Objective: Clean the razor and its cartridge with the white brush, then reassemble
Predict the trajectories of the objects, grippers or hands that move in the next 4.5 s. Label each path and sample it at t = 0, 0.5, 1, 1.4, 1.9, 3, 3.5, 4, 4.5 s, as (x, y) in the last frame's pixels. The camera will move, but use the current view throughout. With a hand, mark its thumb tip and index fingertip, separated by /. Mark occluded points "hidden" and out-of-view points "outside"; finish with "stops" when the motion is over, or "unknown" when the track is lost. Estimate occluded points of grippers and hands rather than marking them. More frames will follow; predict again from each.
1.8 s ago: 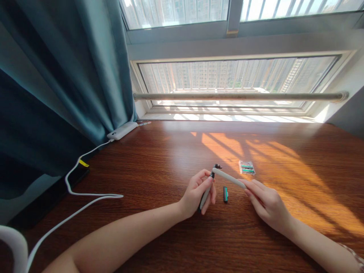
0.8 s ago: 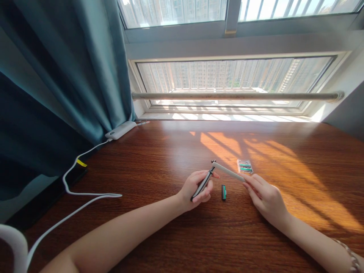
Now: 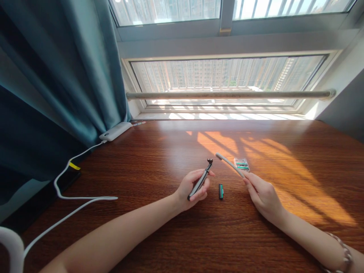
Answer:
grey and black razor handle: (201, 180) (205, 183) (208, 166) (207, 167) (207, 164) (205, 166) stops
white toothbrush: (237, 171) (237, 168) (239, 171) (238, 172) (237, 171) (238, 171) (232, 185) (213, 171) (203, 182)
left hand: (206, 171)/(215, 174) (209, 172)/(209, 175) (212, 166)/(208, 172) (210, 160)/(205, 165) (209, 160)/(203, 159) (211, 159)/(204, 169) (237, 188)/(230, 202) (220, 163)/(219, 171) (219, 180)/(212, 184)
right hand: (246, 181)/(238, 172) (245, 177)/(241, 172) (244, 180)/(239, 174) (244, 180)/(239, 175) (244, 180)/(238, 174) (244, 181)/(239, 174) (239, 205)/(234, 189) (235, 202)/(229, 193) (222, 197)/(221, 173)

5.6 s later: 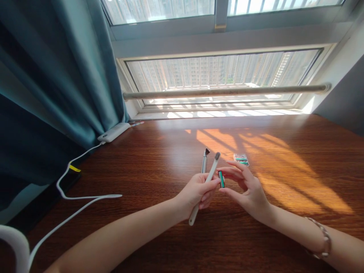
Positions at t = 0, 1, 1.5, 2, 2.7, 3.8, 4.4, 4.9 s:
white toothbrush: (207, 184) (206, 184) (210, 175) (213, 175) (212, 174) (211, 173) (213, 175) (208, 172)
green and black razor cartridge: (222, 180) (219, 186) (231, 162) (234, 162) (235, 159) (235, 159) (236, 159) (237, 162)
left hand: (221, 179)/(218, 186) (222, 183)/(219, 191) (215, 175)/(218, 184) (219, 179)/(213, 187) (218, 178)/(213, 186) (216, 175)/(214, 184) (218, 178)/(212, 187) (212, 176)/(213, 183)
right hand: (223, 191)/(229, 164) (220, 195)/(217, 178) (232, 169)/(229, 157) (236, 167)/(230, 155) (237, 165)/(232, 154) (238, 165)/(231, 154) (238, 165)/(232, 154) (243, 169)/(233, 155)

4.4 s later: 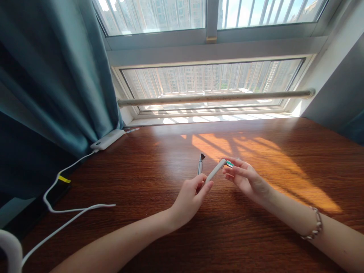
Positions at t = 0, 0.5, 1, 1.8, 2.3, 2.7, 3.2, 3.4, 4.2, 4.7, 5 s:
white toothbrush: (208, 180) (202, 178) (209, 186) (211, 186) (210, 185) (212, 187) (212, 186) (211, 184) (207, 180) (209, 181) (209, 182)
green and black razor cartridge: (229, 164) (230, 167) (233, 171) (229, 167) (230, 163) (230, 164) (228, 166) (228, 162) (227, 166) (227, 166) (227, 163)
left hand: (212, 183)/(207, 193) (206, 182)/(207, 189) (213, 191)/(210, 198) (215, 191)/(209, 200) (214, 191)/(208, 199) (215, 192)/(210, 201) (215, 192)/(210, 200) (214, 190)/(209, 199) (211, 183)/(208, 193) stops
right hand: (231, 169)/(226, 159) (235, 174)/(226, 160) (237, 178)/(228, 161) (232, 174)/(226, 161) (233, 169)/(227, 159) (233, 169)/(227, 162) (229, 173)/(226, 162) (229, 169)/(227, 158) (229, 171)/(228, 154) stops

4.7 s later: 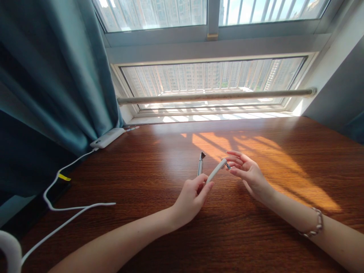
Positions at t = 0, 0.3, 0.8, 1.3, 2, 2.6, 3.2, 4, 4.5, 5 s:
right hand: (229, 169)/(229, 153) (229, 168)/(230, 152) (228, 171)/(231, 152) (230, 168)/(233, 150) (228, 170)/(230, 151) (229, 168)/(225, 160) (230, 167)/(229, 151) (229, 168)/(230, 151) (228, 170)/(227, 154) (228, 171)/(226, 159)

